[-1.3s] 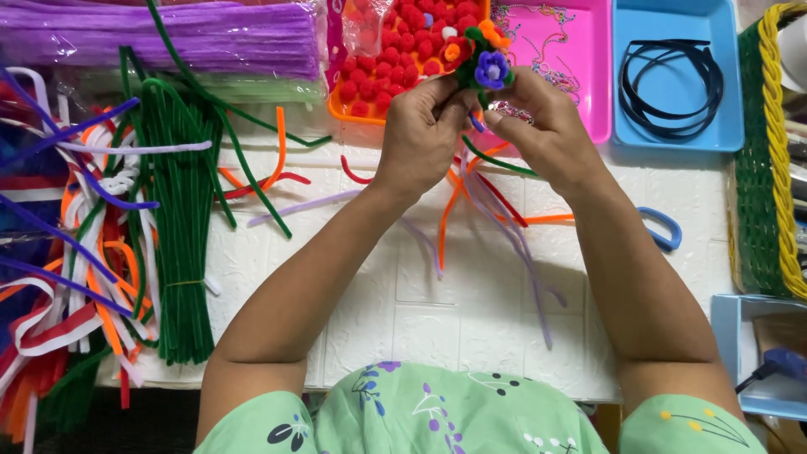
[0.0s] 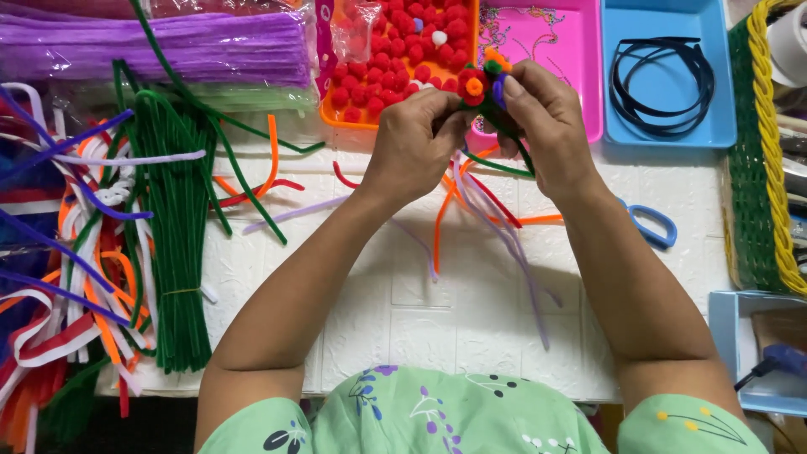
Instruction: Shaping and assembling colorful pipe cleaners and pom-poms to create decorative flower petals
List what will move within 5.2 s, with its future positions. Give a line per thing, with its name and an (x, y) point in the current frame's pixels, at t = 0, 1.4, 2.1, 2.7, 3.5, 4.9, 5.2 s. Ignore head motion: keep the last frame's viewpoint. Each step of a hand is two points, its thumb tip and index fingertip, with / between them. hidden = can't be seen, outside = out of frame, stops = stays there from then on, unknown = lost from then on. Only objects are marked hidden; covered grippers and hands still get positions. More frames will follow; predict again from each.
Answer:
pipe cleaner flower bouquet: (485, 91) (487, 87) (460, 78) (542, 167) (485, 91) (505, 88) (509, 86)
left hand: (469, 114)/(473, 122) (461, 108)/(467, 88) (433, 94)/(437, 86) (503, 160)/(510, 158) (457, 102)/(460, 98) (477, 114)/(475, 112) (485, 120)/(484, 113)
right hand: (503, 86)/(494, 98) (502, 87)/(486, 90) (484, 138)/(478, 145) (533, 118)/(543, 129) (482, 133)/(482, 146) (494, 106)/(499, 110) (501, 108)/(511, 111)

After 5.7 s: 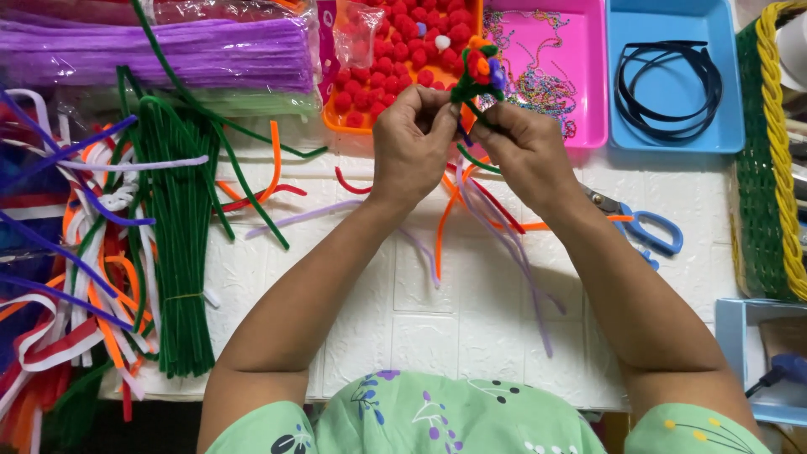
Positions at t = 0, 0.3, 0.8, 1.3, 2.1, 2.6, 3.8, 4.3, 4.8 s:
pipe cleaner flower bouquet: (478, 76) (484, 96) (491, 101) (499, 106) (507, 91) (492, 91) (490, 96) (497, 98) (479, 76)
left hand: (456, 107)/(457, 103) (451, 111)/(451, 107) (461, 133)/(462, 137) (469, 115)/(472, 108) (479, 127)/(476, 122) (462, 116)/(457, 125) (473, 120)/(466, 120) (481, 123)/(480, 100) (467, 102)/(471, 93)
right hand: (475, 127)/(470, 134) (482, 154)/(484, 158) (495, 156)/(499, 159) (496, 140)/(492, 150) (494, 117)/(491, 130) (500, 119)/(503, 86) (491, 124)/(497, 105) (503, 116)/(506, 104) (506, 108)/(497, 82)

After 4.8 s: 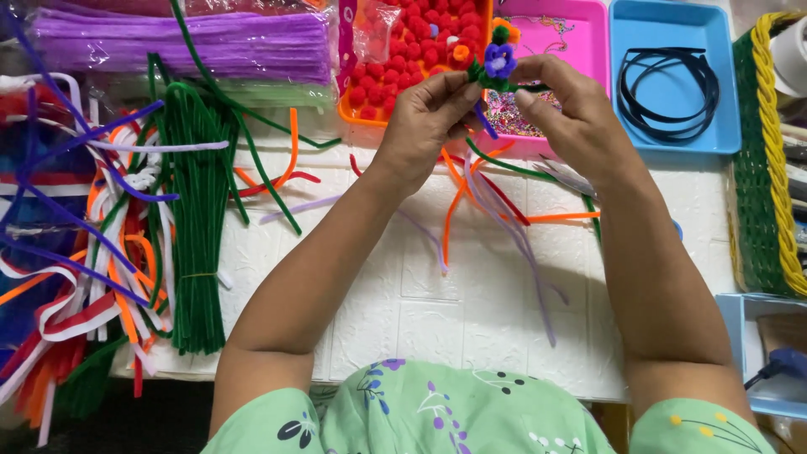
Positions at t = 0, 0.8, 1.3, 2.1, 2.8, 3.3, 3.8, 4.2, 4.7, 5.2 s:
pipe cleaner flower bouquet: (489, 66) (475, 73) (482, 86) (474, 85) (479, 82) (464, 79) (472, 83) stops
left hand: (477, 90)/(481, 83) (477, 101)/(473, 88) (487, 117)/(486, 97) (486, 107)/(484, 100) (482, 110)/(484, 104) (480, 101)/(477, 92) (477, 116)/(481, 105) (478, 111)/(477, 101) (477, 113)/(481, 99) (487, 109)/(486, 102)
right hand: (515, 96)/(507, 72) (488, 104)/(501, 115) (491, 115)/(478, 121) (495, 105)/(496, 117) (497, 108)/(492, 114) (478, 116)/(485, 123) (487, 112)/(491, 122) (489, 113)/(494, 122) (485, 115)/(488, 124) (480, 120)/(484, 129)

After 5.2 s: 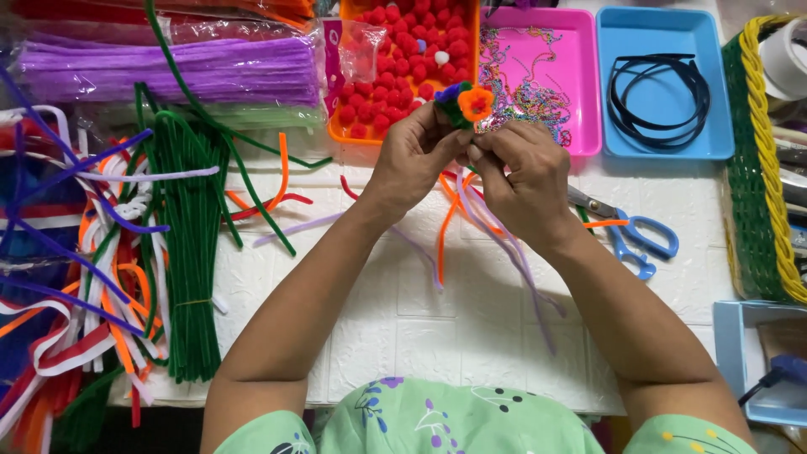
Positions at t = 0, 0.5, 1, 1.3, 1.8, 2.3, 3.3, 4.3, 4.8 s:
left hand: (476, 131)/(475, 124) (473, 133)/(471, 125) (469, 137)/(465, 120) (485, 138)/(486, 121) (465, 135)/(463, 129) (477, 137)/(478, 125) (471, 140)/(476, 126) (470, 133)/(475, 122) (471, 137)/(456, 122)

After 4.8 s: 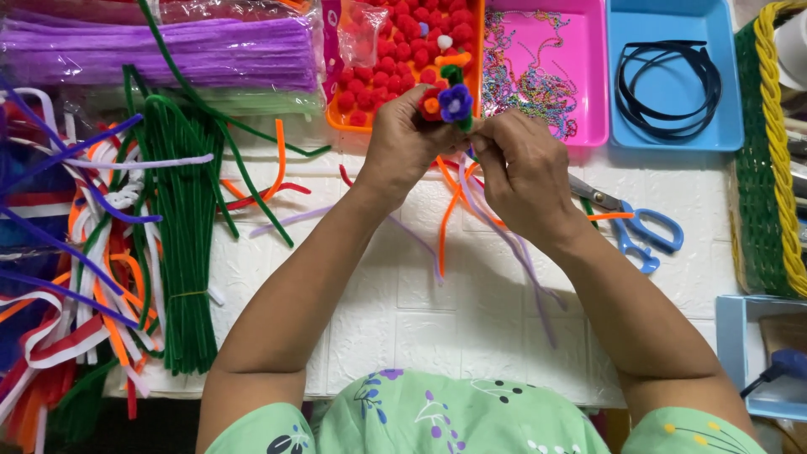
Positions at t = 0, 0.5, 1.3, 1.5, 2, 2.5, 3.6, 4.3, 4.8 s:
pipe cleaner flower bouquet: (450, 97) (453, 95) (466, 86) (464, 83) (456, 81) (462, 82) (472, 91) (466, 82) (471, 76)
left hand: (475, 127)/(460, 111) (472, 125)/(470, 116) (480, 125)/(483, 111) (475, 124)/(478, 113) (479, 126)/(472, 119) (471, 121)/(475, 111) (485, 131)/(467, 129) (481, 122)/(476, 117) (488, 119)/(490, 108)
right hand: (480, 137)/(483, 149) (487, 126)/(487, 136) (485, 131)/(485, 141) (483, 129)/(487, 138) (485, 131)/(479, 140) (493, 119)/(489, 132) (485, 131)/(487, 143) (492, 123)/(497, 142) (494, 122)/(492, 134)

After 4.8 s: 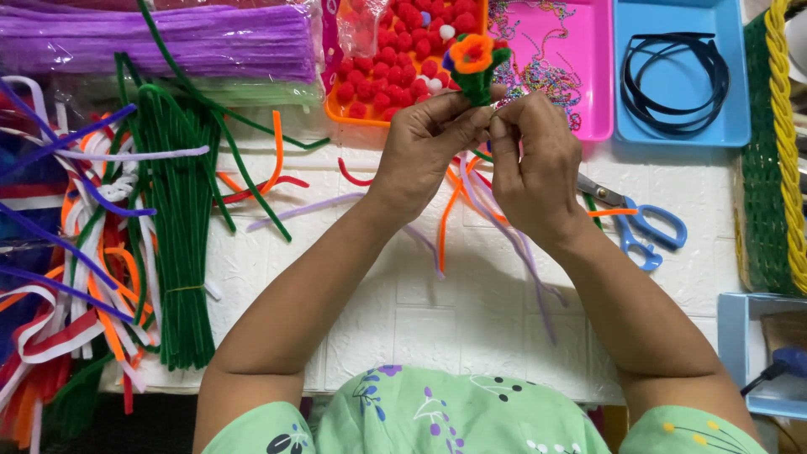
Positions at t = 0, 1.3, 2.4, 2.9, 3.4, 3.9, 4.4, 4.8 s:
pipe cleaner flower bouquet: (474, 67) (458, 86) (491, 96) (481, 96) (469, 93) (482, 117) (480, 111) (454, 83)
left hand: (491, 112)/(493, 101) (471, 110)/(459, 103) (474, 115)/(473, 94) (462, 103)/(474, 94) (466, 104)/(469, 90) (483, 126)/(479, 121) (480, 119)/(470, 119) (456, 90)/(459, 92)
right hand: (498, 115)/(495, 127) (484, 121)/(488, 85) (490, 113)/(493, 102) (496, 114)/(492, 101) (491, 118)/(490, 95) (499, 114)/(494, 88) (496, 111)/(500, 88) (508, 96)/(492, 80)

